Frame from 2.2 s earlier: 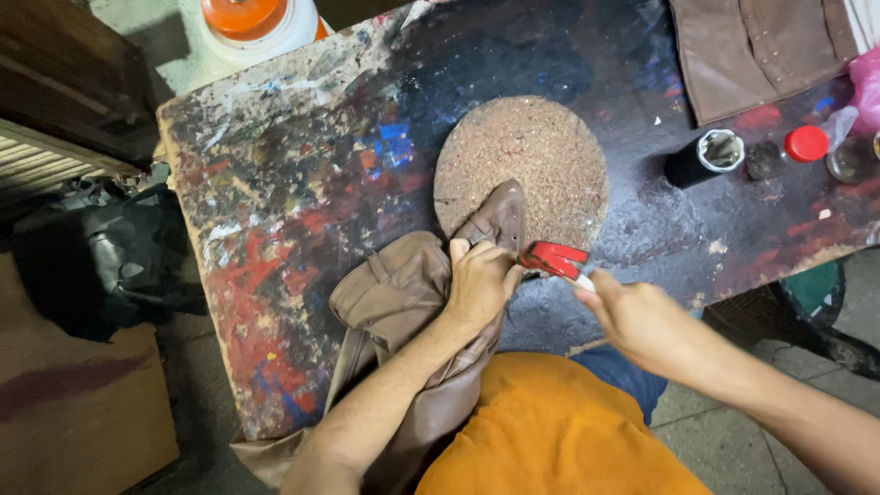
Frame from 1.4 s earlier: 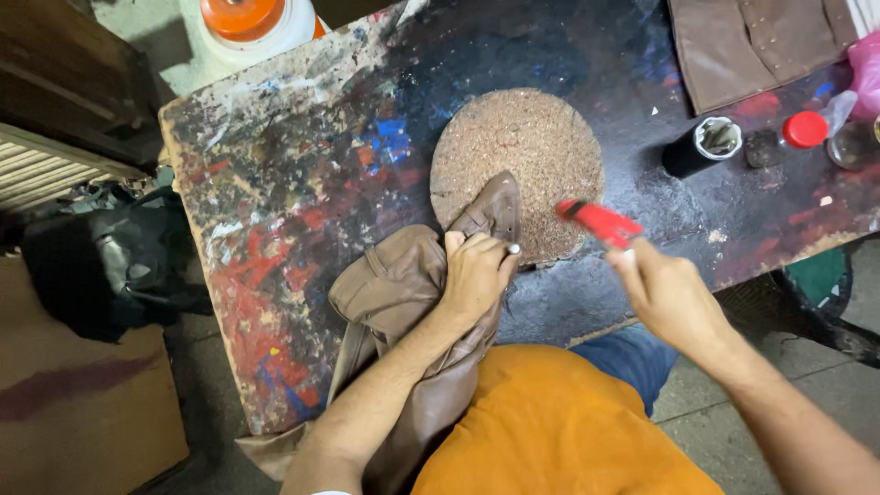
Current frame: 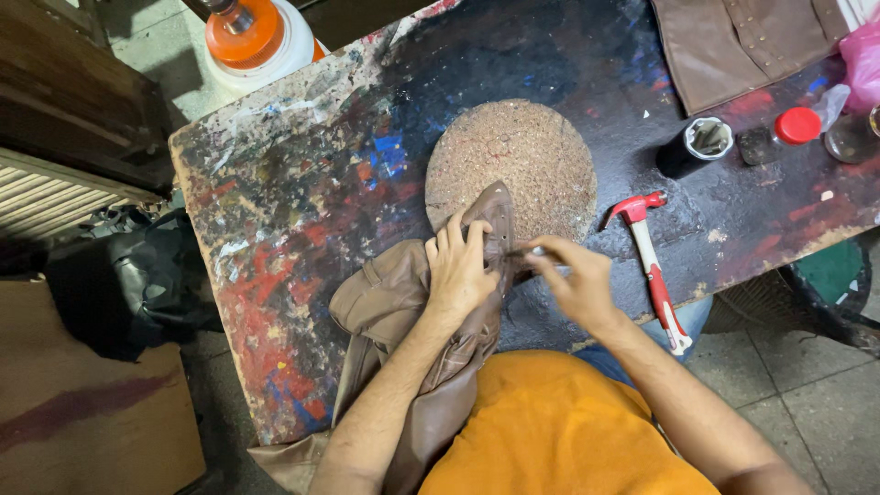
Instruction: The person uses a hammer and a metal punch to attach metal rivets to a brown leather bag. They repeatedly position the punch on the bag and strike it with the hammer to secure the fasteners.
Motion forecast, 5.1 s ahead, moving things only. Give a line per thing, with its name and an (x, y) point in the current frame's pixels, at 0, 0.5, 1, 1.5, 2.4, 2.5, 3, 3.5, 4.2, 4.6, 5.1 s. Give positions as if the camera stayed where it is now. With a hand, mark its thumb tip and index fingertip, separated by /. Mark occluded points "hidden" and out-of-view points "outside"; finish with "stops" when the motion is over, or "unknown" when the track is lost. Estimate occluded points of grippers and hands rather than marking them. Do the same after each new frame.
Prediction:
metal punch: (527, 253) (545, 287) (531, 296) (536, 296) (541, 292) (539, 294) (535, 273) (533, 263) (541, 268) (536, 271) (519, 266)
brown leather bag: (417, 327) (424, 331) (435, 327) (436, 328) (436, 344) (435, 344) (434, 337) stops
left hand: (494, 275)/(486, 229) (494, 275)/(492, 222) (489, 269)/(475, 189) (487, 291)/(501, 248) (503, 305)/(510, 274) (500, 310)/(507, 283) (497, 270)/(497, 253) (499, 259)/(494, 229) (502, 257)/(499, 221) (503, 259)/(497, 223) (514, 260)/(497, 218)
right hand: (534, 256)/(536, 241) (529, 299)/(524, 281) (497, 309)/(498, 294) (503, 309)/(508, 298) (507, 310)/(512, 295) (507, 317)/(511, 302) (509, 275)/(515, 274) (516, 269)/(527, 257) (539, 277)/(542, 262) (533, 275)/(536, 262) (519, 271)/(519, 256)

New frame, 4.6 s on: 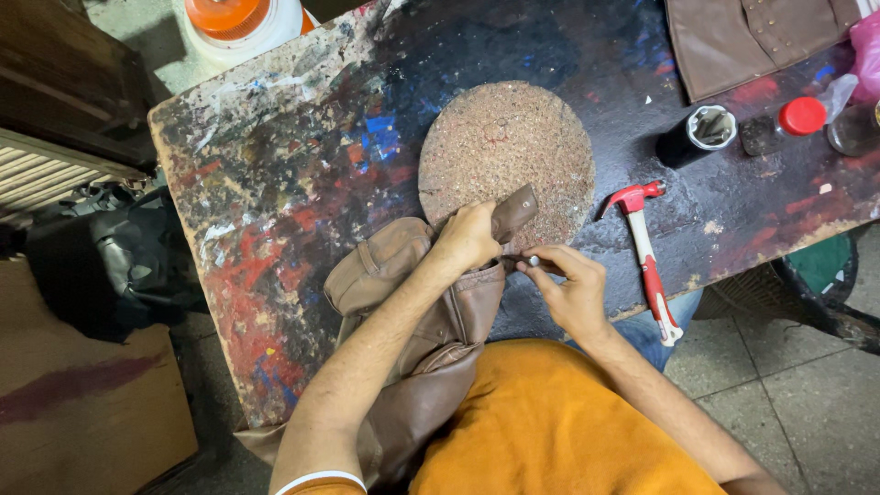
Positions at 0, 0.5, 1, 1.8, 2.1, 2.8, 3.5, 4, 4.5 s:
red and white claw hammer: (643, 250) (643, 250) (643, 250) (643, 250) (643, 244) (635, 260) (572, 274) (616, 273) (651, 220)
metal punch: (529, 261) (514, 258) (505, 256) (494, 245) (495, 248) (495, 254) stops
brown leather bag: (433, 327) (431, 327) (408, 316) (407, 311) stops
left hand: (496, 247)/(491, 210) (508, 249)/(491, 205) (502, 270)/(500, 239) (502, 252)/(495, 252) (506, 254)/(491, 255) (512, 257)/(497, 257) (509, 261)/(498, 258) (510, 257)/(498, 259) (508, 253)/(496, 257)
right hand: (526, 265)/(529, 253) (512, 261)/(512, 246) (504, 261)/(502, 247) (613, 258)/(619, 240) (632, 258)/(652, 237) (645, 282)/(638, 276) (577, 294)/(594, 285) (577, 282)/(582, 271) (644, 237)/(657, 234)

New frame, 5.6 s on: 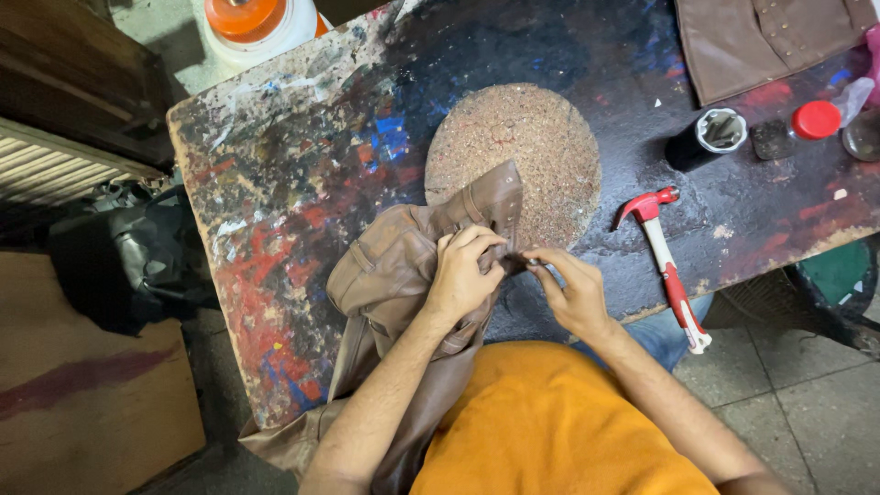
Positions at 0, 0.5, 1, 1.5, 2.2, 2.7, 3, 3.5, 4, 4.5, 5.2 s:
metal punch: (529, 261) (599, 196) (620, 247) (634, 262) stops
brown leather bag: (406, 305) (404, 308) (401, 304) (421, 315) (394, 315) (391, 347) (397, 346) (401, 343) (400, 350) (399, 348) (406, 337)
left hand: (499, 267)/(503, 242) (497, 267)/(497, 251) (481, 257)/(482, 248) (425, 253)/(426, 246) (331, 257)/(325, 248) (431, 320)/(451, 286) (453, 325)/(457, 294) (466, 314)/(476, 295) (466, 316)/(475, 303) (459, 306)/(460, 291) (469, 276)/(476, 271)
right hand: (535, 266)/(530, 252) (600, 201)/(607, 184) (619, 273)/(623, 234) (471, 307)/(481, 278) (454, 310)/(457, 287) (466, 314)/(457, 294) (472, 310)/(473, 300) (489, 317)/(483, 298) (479, 323)/(483, 312) (483, 310)/(481, 299) (485, 290)/(488, 279)

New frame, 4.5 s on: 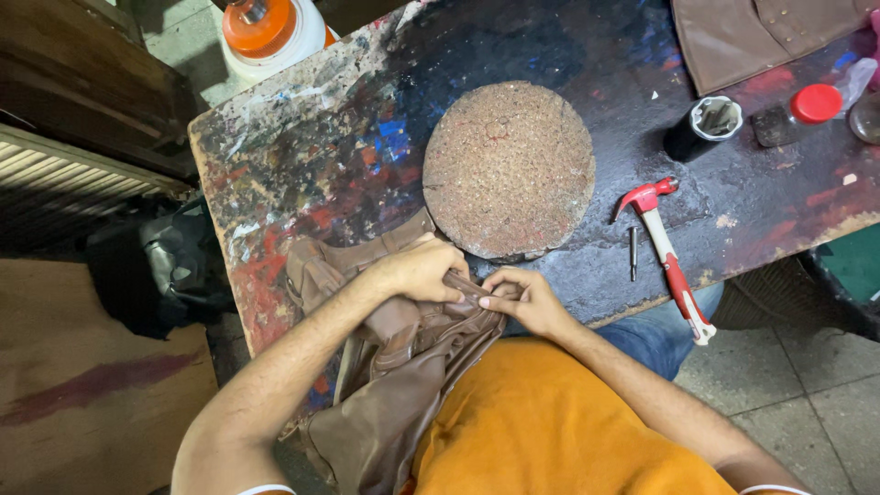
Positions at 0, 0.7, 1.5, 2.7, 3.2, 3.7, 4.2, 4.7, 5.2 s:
brown leather bag: (401, 341) (409, 331) (414, 322) (419, 315) (401, 287) (405, 311) (409, 297) (398, 291) (429, 291)
left hand: (459, 300)/(460, 285) (469, 271)/(476, 267) (486, 260)/(479, 247) (504, 237)/(507, 207) (486, 262)/(488, 254) (481, 269)/(489, 243) (363, 390)/(314, 329) (336, 401)/(320, 405) (509, 366)/(514, 327)
right hand: (484, 305)/(483, 293) (487, 285)/(489, 275) (494, 268)/(490, 255) (500, 264)/(503, 245) (502, 271)/(504, 250) (474, 294)/(476, 268) (481, 297)/(479, 267) (470, 264)/(474, 236) (513, 277)/(501, 258)

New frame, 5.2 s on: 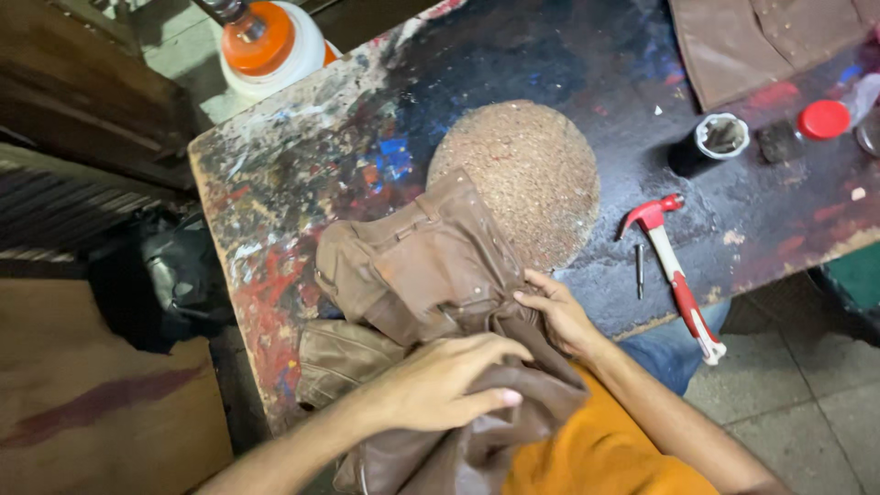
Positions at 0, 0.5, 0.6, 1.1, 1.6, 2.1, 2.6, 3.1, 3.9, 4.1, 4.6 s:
brown leather bag: (433, 316) (450, 335) (450, 333) stops
left hand: (518, 403)/(522, 359) (522, 300)/(537, 275) (528, 296)/(533, 273) (512, 303)/(529, 285) (511, 300)/(518, 286) (511, 292)/(521, 276) (520, 280)/(517, 270) (522, 266)/(527, 266) (522, 255)/(525, 258) (525, 252)/(525, 260) (529, 265)/(527, 264)
right hand: (518, 297)/(505, 277) (539, 312)/(525, 291) (547, 301)/(533, 293) (531, 305)/(534, 292) (527, 306)/(528, 294) (531, 294)/(530, 285) (532, 284)/(537, 280) (545, 282)/(548, 275) (552, 277)/(562, 275) (626, 267)/(639, 254) (621, 266)/(631, 247)

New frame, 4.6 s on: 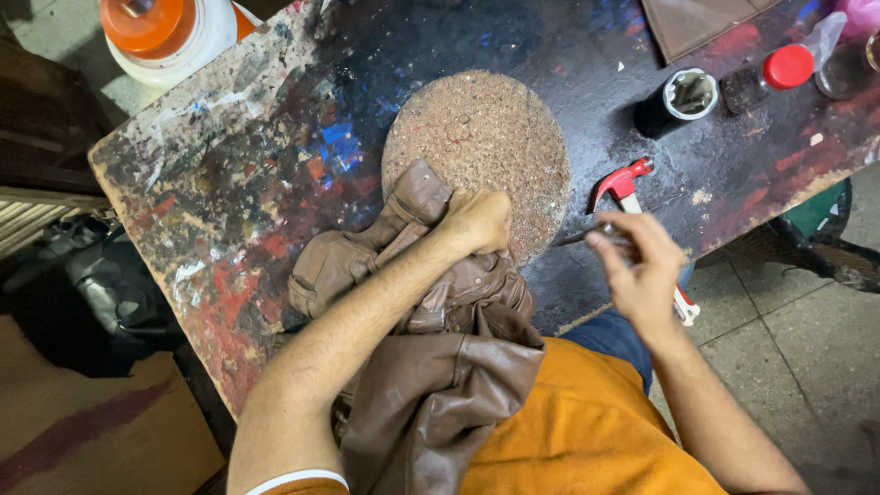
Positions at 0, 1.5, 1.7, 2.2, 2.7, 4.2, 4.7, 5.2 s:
red and white claw hammer: (631, 206) (631, 206) (631, 206) (637, 219) (635, 218) (575, 261) (621, 200) (633, 219)
metal punch: (605, 232) (510, 249) (506, 254) (511, 251) (512, 252) (509, 252) (509, 252) (521, 256)
left hand: (498, 247)/(496, 247) (493, 257)/(511, 245) (511, 272)/(508, 250) (513, 260)/(504, 254) (513, 261)/(507, 252) (505, 266)/(508, 255) (507, 258)/(505, 250) (485, 242)/(504, 223)
right hand: (593, 243)/(603, 222) (527, 267)/(513, 245) (524, 269)/(509, 247) (602, 213)/(629, 173) (644, 230)/(641, 236) (585, 277)/(598, 265) (606, 230)/(609, 181) (529, 262)/(517, 246)

